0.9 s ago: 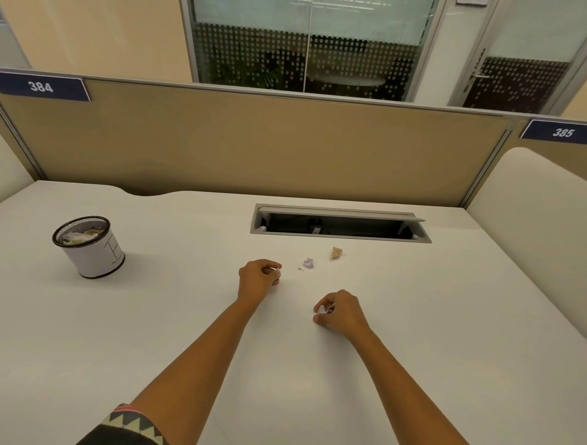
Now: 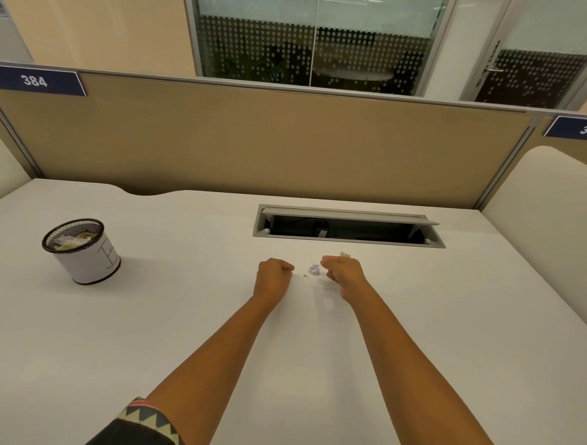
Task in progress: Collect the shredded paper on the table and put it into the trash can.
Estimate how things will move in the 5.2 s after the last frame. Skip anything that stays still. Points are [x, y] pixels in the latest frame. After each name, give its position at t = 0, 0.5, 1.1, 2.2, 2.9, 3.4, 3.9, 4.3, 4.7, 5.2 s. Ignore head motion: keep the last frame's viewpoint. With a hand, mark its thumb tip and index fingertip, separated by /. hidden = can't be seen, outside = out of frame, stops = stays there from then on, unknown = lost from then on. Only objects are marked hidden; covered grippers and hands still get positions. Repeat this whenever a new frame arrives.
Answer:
crumpled white paper scrap: [314, 270] [321, 271] [359, 263] hidden hidden hidden hidden hidden hidden hidden
left hand: [287, 270]/[290, 267] [307, 271]/[306, 271] [289, 268]/[287, 262] [295, 270]/[298, 262] [290, 255]/[288, 249] unknown
right hand: [321, 260]/[327, 262] [316, 270]/[318, 268] [354, 253]/[352, 248] [344, 254]/[334, 265] unknown

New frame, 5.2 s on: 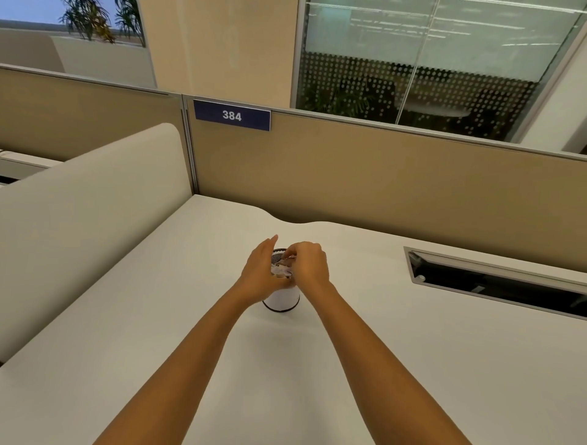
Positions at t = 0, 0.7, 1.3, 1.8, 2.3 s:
left hand: [297, 280]/[276, 235] [292, 284]/[270, 241] [285, 275]/[269, 240] [291, 286]/[270, 241] [298, 284]/[275, 243]
right hand: [291, 257]/[287, 255] [273, 268]/[273, 270] [266, 266]/[279, 287] [275, 267]/[278, 275] [309, 291]/[298, 274]

